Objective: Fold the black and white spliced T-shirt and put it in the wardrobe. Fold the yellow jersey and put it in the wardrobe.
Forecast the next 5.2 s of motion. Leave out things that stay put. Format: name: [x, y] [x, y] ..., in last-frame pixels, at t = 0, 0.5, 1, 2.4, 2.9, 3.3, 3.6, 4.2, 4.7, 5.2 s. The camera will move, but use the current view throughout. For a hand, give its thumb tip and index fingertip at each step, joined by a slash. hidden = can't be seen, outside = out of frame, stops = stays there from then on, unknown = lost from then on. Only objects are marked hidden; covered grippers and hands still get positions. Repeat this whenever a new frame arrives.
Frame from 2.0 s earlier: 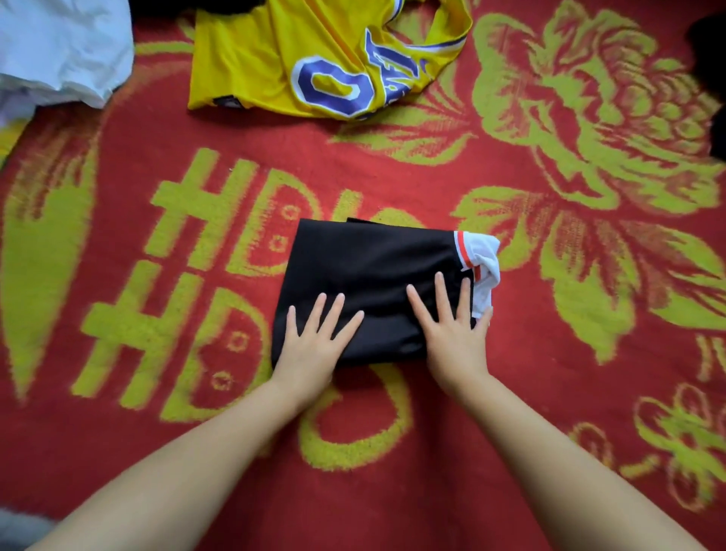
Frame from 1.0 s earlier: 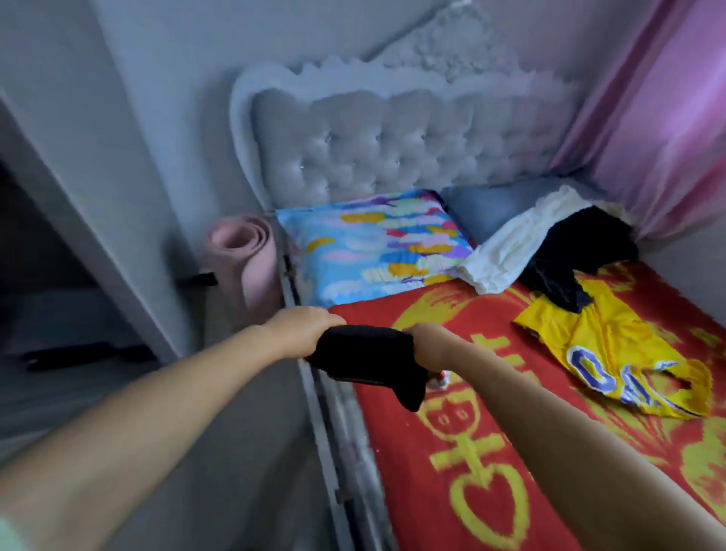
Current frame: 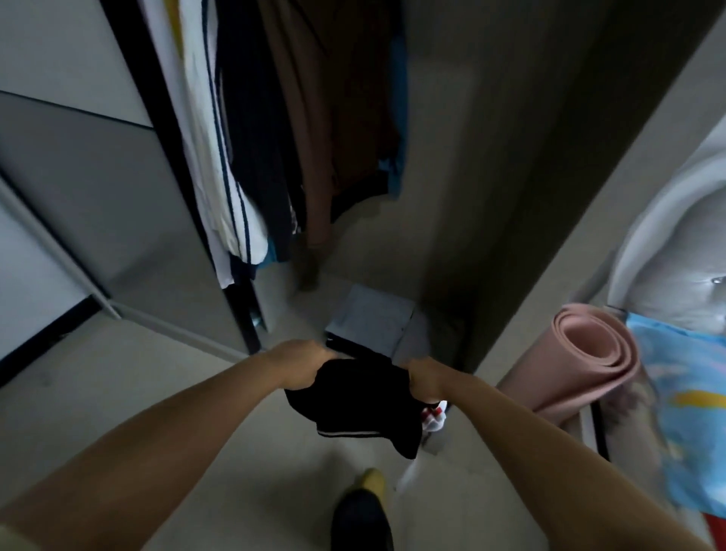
black T-shirt with white and red trim: [361, 399] [376, 297] [375, 292] [362, 293] [362, 293] hidden hidden hidden hidden hidden
left hand: [319, 368]/[339, 364] [348, 290]/[360, 288] [350, 304]/[368, 291] [379, 207]/[377, 192] [386, 214]/[401, 196] [498, 332]/[528, 318] [725, 538]/outside outside outside outside
right hand: [414, 383]/[406, 384] [406, 300]/[401, 304] [393, 316]/[384, 299] [400, 222]/[408, 211] [419, 234]/[438, 222] [561, 374]/[592, 372] outside outside unknown

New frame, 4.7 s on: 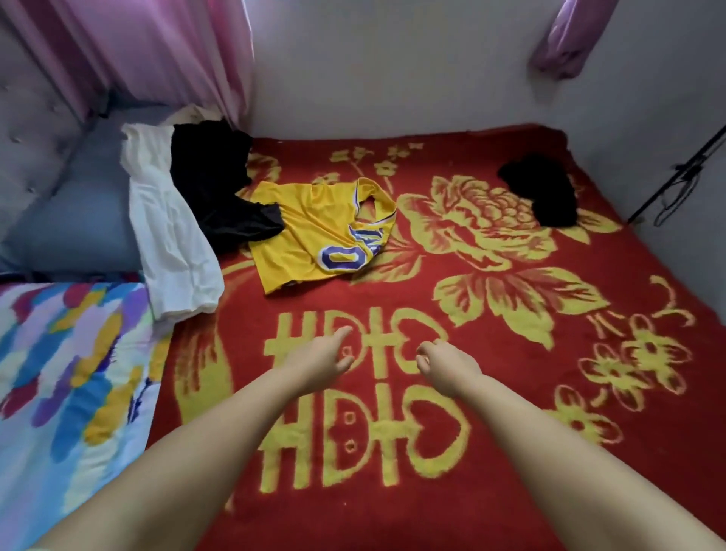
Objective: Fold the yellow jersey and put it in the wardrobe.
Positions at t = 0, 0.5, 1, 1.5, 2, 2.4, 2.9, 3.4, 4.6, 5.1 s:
yellow Lakers jersey: [318, 231] [318, 231] [323, 241] [331, 306] [339, 374] [364, 381] [393, 264] [427, 262] [441, 238] [445, 222]
left hand: [353, 355]/[352, 322] [350, 295]/[349, 277] [347, 266]/[354, 252] [333, 363]/[346, 347] [378, 417]/[371, 390] [403, 318]/[394, 326] [411, 140]/[401, 136] outside outside/[327, 45] outside
right hand: [418, 352]/[420, 352] [382, 326]/[383, 311] [382, 329]/[383, 317] [393, 329]/[392, 313] [406, 371]/[402, 370] [416, 306]/[445, 302] [523, 48]/[524, 82] [543, 139]/[521, 149] outside outside

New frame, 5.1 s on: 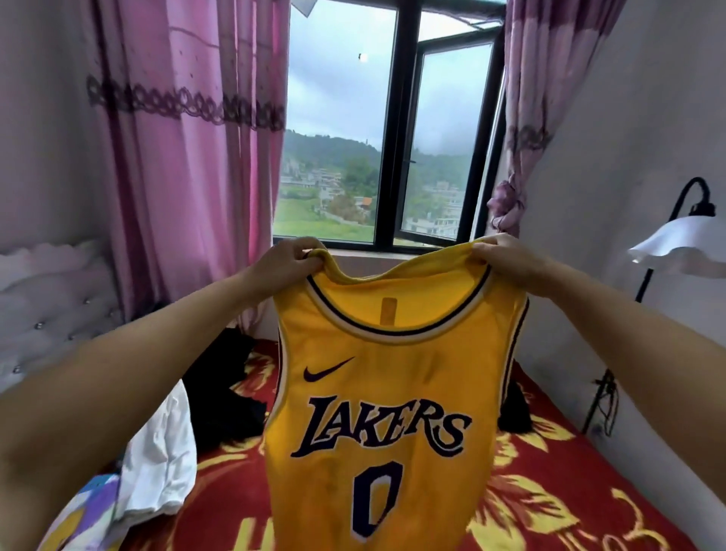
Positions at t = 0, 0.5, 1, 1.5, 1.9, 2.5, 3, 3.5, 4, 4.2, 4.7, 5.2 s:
yellow Lakers jersey: [383, 420] [366, 426] [367, 405] [350, 400] [363, 390] [344, 382] [333, 421] outside outside outside outside outside
left hand: [323, 259]/[329, 261] [297, 287]/[301, 294] [371, 271]/[380, 275] [367, 277]/[368, 220] [334, 267]/[345, 257] [336, 253]/[330, 252] [325, 466]/[316, 458] outside outside outside outside outside
right hand: [463, 250]/[461, 264] [465, 284]/[464, 290] [351, 244]/[359, 273] [387, 275]/[370, 274] [419, 270]/[398, 267] [399, 256]/[386, 256] [387, 436]/[384, 444] outside outside outside outside outside

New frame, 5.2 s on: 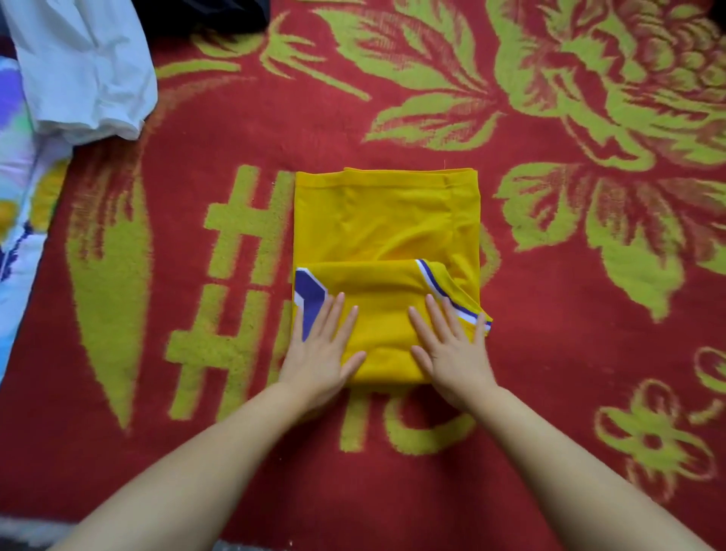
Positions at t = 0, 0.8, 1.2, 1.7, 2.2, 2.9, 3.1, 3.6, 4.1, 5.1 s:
yellow Lakers jersey: [388, 278] [385, 332] [382, 273] [382, 263] [379, 271] [250, 356] outside hidden hidden hidden
left hand: [367, 352]/[355, 305] [310, 380]/[357, 379] [307, 243]/[312, 240] [338, 255]/[326, 218] [357, 343]/[369, 279] [217, 317]/[267, 262] outside/[69, 332] unknown
right hand: [408, 347]/[408, 306] [483, 366]/[431, 370] [446, 215]/[449, 189] [449, 254]/[454, 222] [425, 342]/[401, 285] [399, 295]/[344, 263] [264, 346]/[194, 319] unknown

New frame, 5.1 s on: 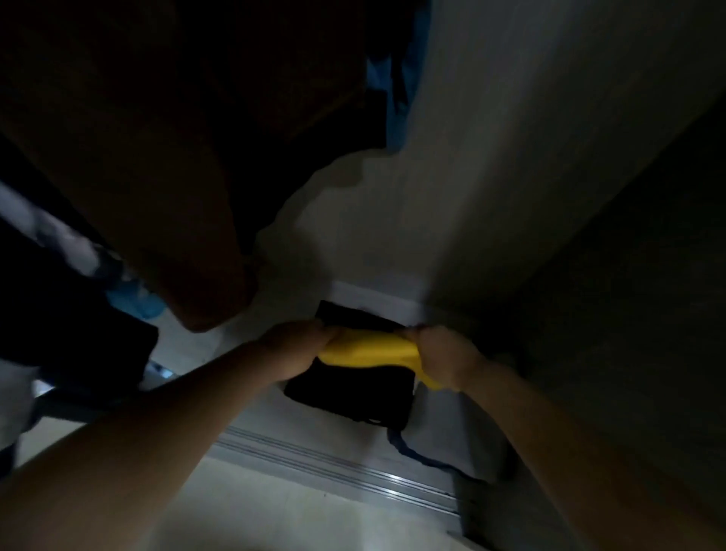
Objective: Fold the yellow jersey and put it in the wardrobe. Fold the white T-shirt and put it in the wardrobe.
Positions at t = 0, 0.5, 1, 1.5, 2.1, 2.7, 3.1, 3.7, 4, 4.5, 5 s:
yellow Lakers jersey: [372, 350] [358, 356] [370, 351] [370, 351] [370, 351] hidden hidden hidden hidden hidden hidden
left hand: [318, 340]/[340, 322] [306, 382]/[348, 355] [323, 381]/[349, 354] [382, 321]/[390, 278] [659, 544]/[661, 475] unknown
right hand: [418, 353]/[393, 323] [389, 407]/[365, 365] [374, 383]/[375, 351] [433, 329]/[439, 299] outside unknown

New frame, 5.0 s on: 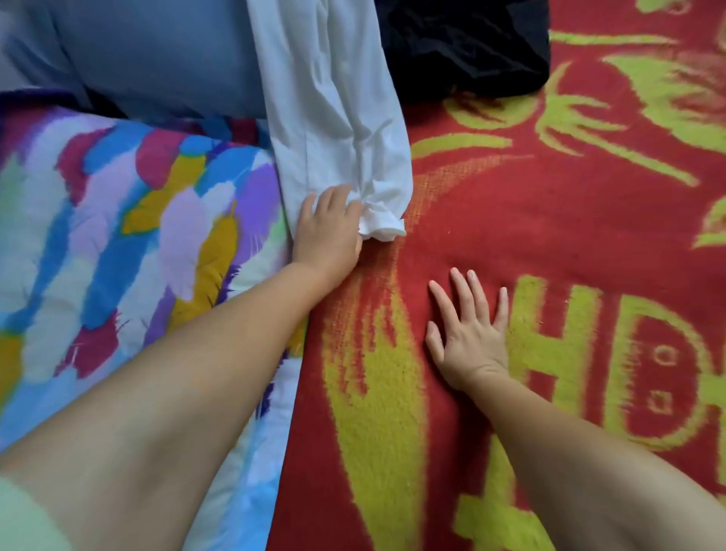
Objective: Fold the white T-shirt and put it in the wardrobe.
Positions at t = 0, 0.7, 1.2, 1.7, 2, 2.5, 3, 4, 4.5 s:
white T-shirt: [335, 102] [339, 201] [600, 430] outside outside hidden outside outside outside
left hand: [351, 227]/[354, 199] [388, 418]/[380, 410] unknown
right hand: [430, 320]/[434, 282] [411, 380]/[406, 374] unknown

